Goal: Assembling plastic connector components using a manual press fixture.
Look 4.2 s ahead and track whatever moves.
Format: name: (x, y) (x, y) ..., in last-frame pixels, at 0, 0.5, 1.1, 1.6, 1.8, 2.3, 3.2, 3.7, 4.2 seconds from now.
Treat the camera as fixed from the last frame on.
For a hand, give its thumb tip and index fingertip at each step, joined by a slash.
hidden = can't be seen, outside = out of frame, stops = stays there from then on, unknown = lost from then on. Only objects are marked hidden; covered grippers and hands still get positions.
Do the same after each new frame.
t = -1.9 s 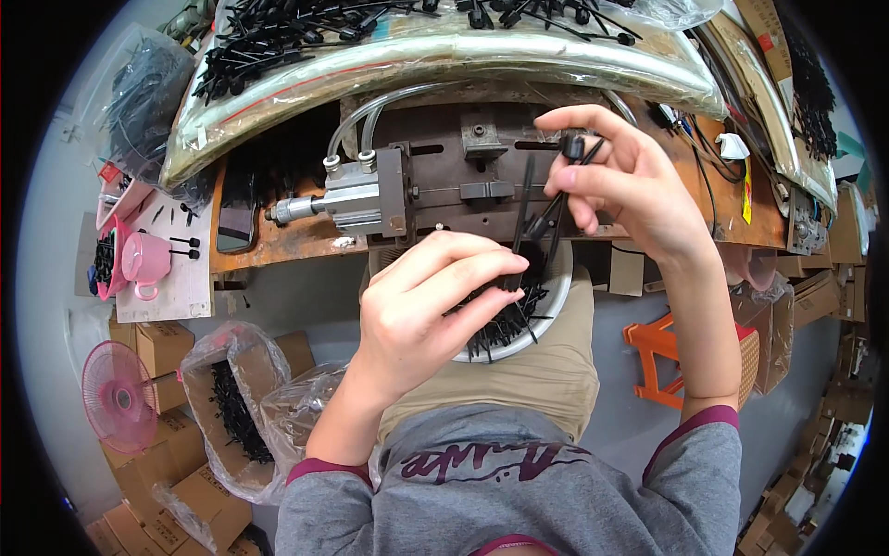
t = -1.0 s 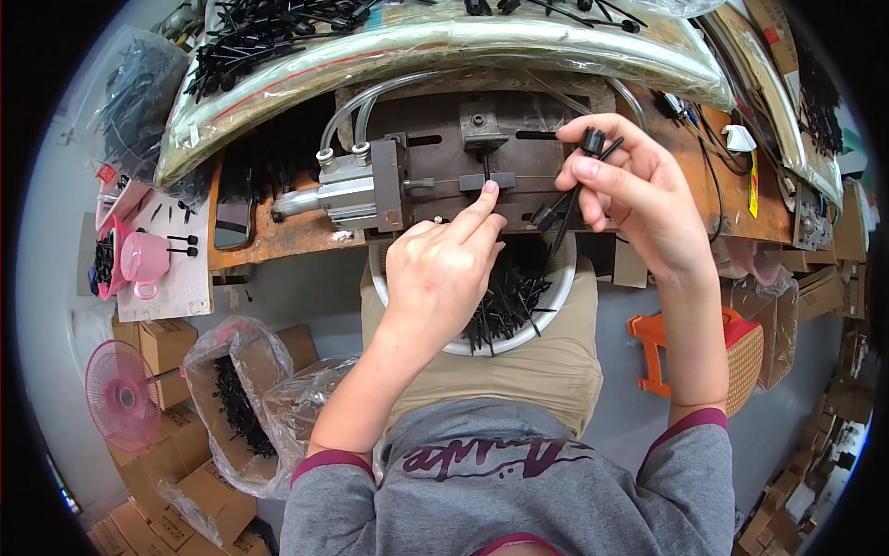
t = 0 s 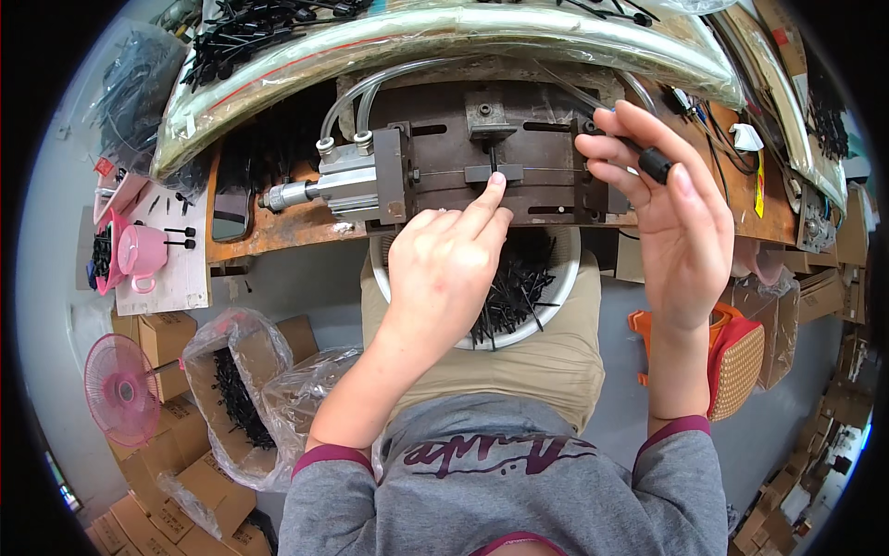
black plastic stem with cap: (632, 147) (551, 202) (515, 220) (528, 283) (535, 326) (540, 289) (534, 292) (530, 288) (489, 171)
left hand: (494, 243)/(498, 222) (490, 242)/(498, 217) (500, 290)/(500, 228) (510, 343)/(518, 300) (520, 384)/(524, 346) (519, 366)/(520, 332) (518, 365)/(518, 331) (515, 358)/(513, 325) (497, 255)/(496, 233)
right hand: (675, 170)/(620, 111) (544, 271)/(544, 236) (508, 295)/(520, 255) (572, 215)/(536, 210) (600, 199)/(569, 203) (583, 216)/(553, 236) (559, 238)/(542, 245) (548, 241)/(532, 245) (526, 262)/(520, 249)

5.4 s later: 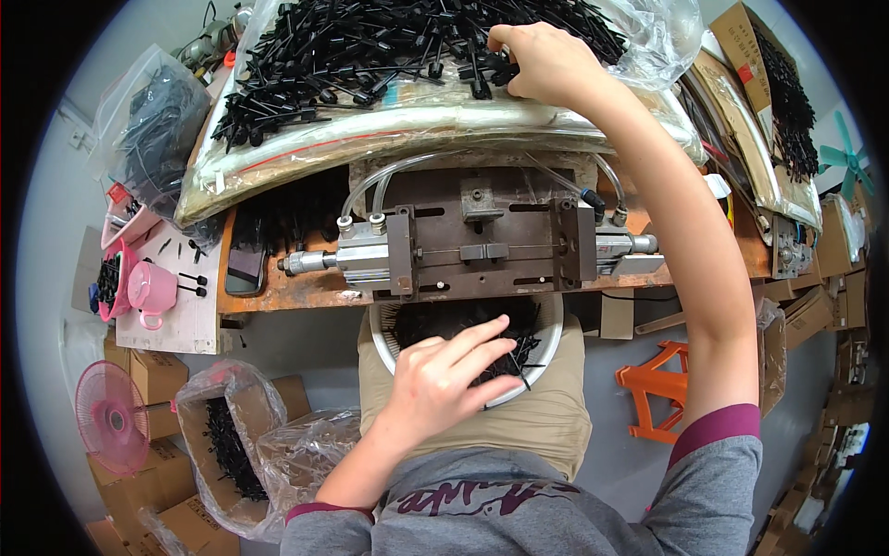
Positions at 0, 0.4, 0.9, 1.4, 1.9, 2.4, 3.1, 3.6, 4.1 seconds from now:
bunch of black plastic stems: (500, 65) (538, 30) (599, 12) (526, 335) (584, 330) (596, 330) (562, 332) (552, 343) (535, 341)
black plastic stem with cap: hidden hidden hidden hidden (486, 272) (485, 245) (489, 271) hidden hidden
black plastic stem with cap: hidden hidden hidden hidden hidden hidden (539, 333) (478, 310) hidden
left hand: (511, 382)/(504, 344) (516, 403)/(515, 350) (494, 366)/(497, 332) (499, 347)/(484, 288) (485, 328)/(495, 297) (482, 311)/(486, 290) (518, 355)/(524, 318) (485, 352)/(481, 308) (513, 396)/(508, 349)
right hand: (525, 82)/(499, 46) (528, 43)/(533, 26) (549, 8)/outside (511, 325)/(505, 295) (552, 296)/(557, 278) (561, 303)/(575, 286) (542, 329)/(543, 303) (540, 322)/(537, 295) (522, 318)/(534, 308)

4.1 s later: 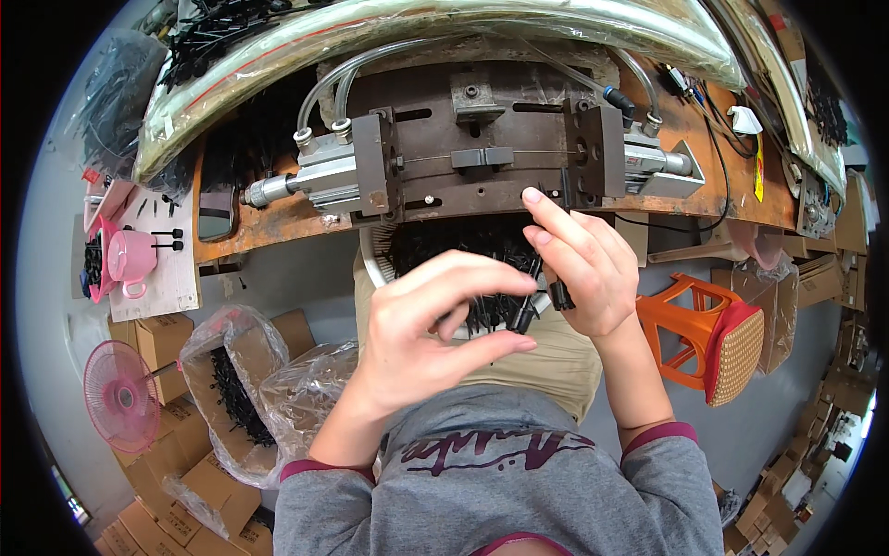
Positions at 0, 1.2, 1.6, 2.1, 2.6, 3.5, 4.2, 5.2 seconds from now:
bunch of black plastic stems: (549, 271) (590, 270) (600, 272) (632, 239) (634, 248) (563, 250) hidden hidden
black plastic stem with cap: hidden (490, 240) (478, 356) (464, 391) (464, 388) (495, 243) hidden hidden
black plastic stem with cap: (529, 295) (484, 149) (495, 202) hidden hidden hidden hidden hidden
black plastic stem with cap: hidden (571, 249) (548, 258) (549, 277) (544, 279) (483, 148) hidden hidden
left hand: (521, 339)/(516, 282) (497, 235)/(490, 205) (534, 333)/(540, 296) (519, 357)/(525, 323) (516, 356)/(518, 322) (490, 229)/(489, 202) (496, 302)/(472, 262) (192, 266)/(191, 251)
right hand: (532, 241)/(547, 230) (558, 248)/(565, 233) (554, 248)/(565, 217) (578, 217)/(539, 217) (569, 230)/(545, 228) (535, 288)/(564, 253) (509, 244)/(517, 221) outside

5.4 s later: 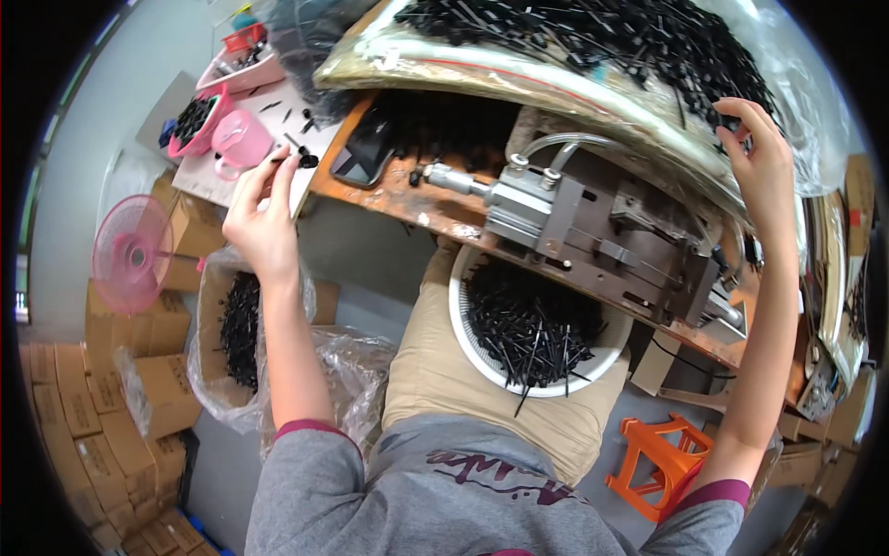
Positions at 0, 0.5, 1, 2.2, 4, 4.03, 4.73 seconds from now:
black plastic stem with cap: (301, 153) (284, 166) (295, 167) stops
black plastic stem with cap: hidden (690, 107) (716, 184) (614, 245) hidden hidden hidden
left hand: (286, 162)/(282, 152) (280, 163)/(267, 160) (516, 125)/(520, 89) outside outside outside (606, 485)/outside
right hand: (723, 128)/(719, 105) (697, 113)/(681, 88) (710, 194)/(719, 165) (595, 309)/(601, 297) (520, 377)/(519, 371) (521, 377)/(520, 370) (515, 377)/(520, 362)

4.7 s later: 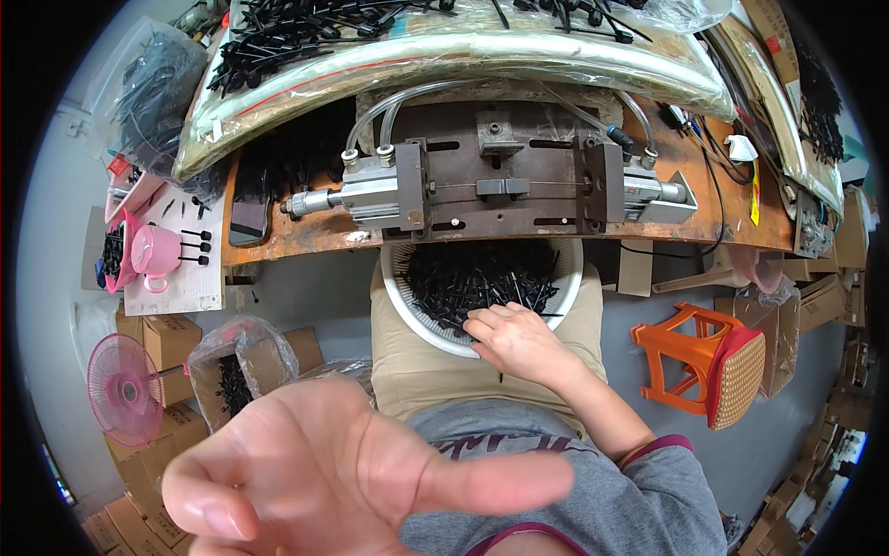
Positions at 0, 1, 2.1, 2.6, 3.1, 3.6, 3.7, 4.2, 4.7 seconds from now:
bunch of black plastic stems: hidden hidden (595, 7) outside outside outside outside (575, 230) (597, 243)
black plastic stem with cap: hidden hidden hidden hidden hidden hidden hidden (514, 220) (505, 180)
left hand: (524, 462)/outside (470, 244)/(454, 236) (470, 286)/(469, 280) (472, 288)/(483, 272) (488, 337)/(428, 270) (491, 271)/(485, 220) (489, 259)/(479, 194) (517, 283)/(521, 243) (506, 251)/(509, 226)
right hand: (480, 346)/(477, 330) (493, 324)/(488, 301) (602, 16)/outside (575, 4)/outside outside outside (620, 7)/outside (571, 209)/(563, 172) (587, 211)/(582, 181)

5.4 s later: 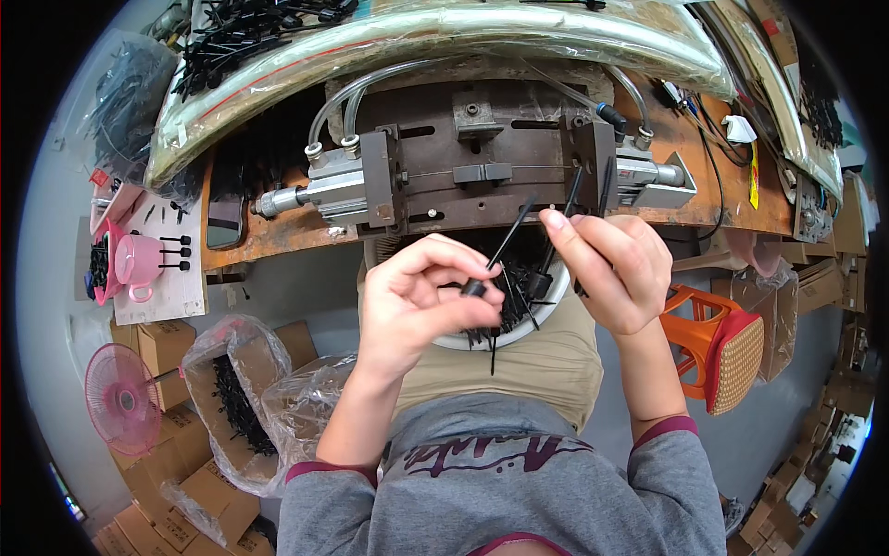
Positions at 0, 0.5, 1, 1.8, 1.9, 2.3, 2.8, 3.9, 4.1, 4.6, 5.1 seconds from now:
bunch of black plastic stems: (581, 229) (565, 226) (582, 205) (532, 201) (522, 195) (485, 166) (485, 191) hidden hidden hidden hidden
black plastic stem with cap: (497, 254) (474, 318) (487, 297) (503, 272) (498, 280) (419, 275) (454, 268) (508, 292) (508, 293) (504, 297) (500, 286)
black plastic stem with cap: (553, 250) (526, 254) (484, 165) (483, 163) (480, 166) hidden hidden hidden hidden hidden hidden
left hand: (487, 299)/(481, 261) (512, 315)/(513, 276) (485, 246)/(485, 224) (488, 244)/(489, 220) (490, 253)/(489, 228) (481, 342)/(452, 234) (463, 342)/(454, 288) (500, 366)/(495, 334) (500, 367)/(495, 332) (499, 367)/(494, 332) (497, 345)/(492, 313)
right hand: (556, 245)/(555, 215) (531, 257)/(527, 225) (536, 240)/(560, 194) (532, 258)/(537, 231) (527, 254)/(532, 228) (503, 245)/(500, 226) (492, 240)/(492, 214) (534, 209)/(510, 237) (531, 212)/(510, 239) (523, 234)/(509, 252) (508, 246)/(495, 247)

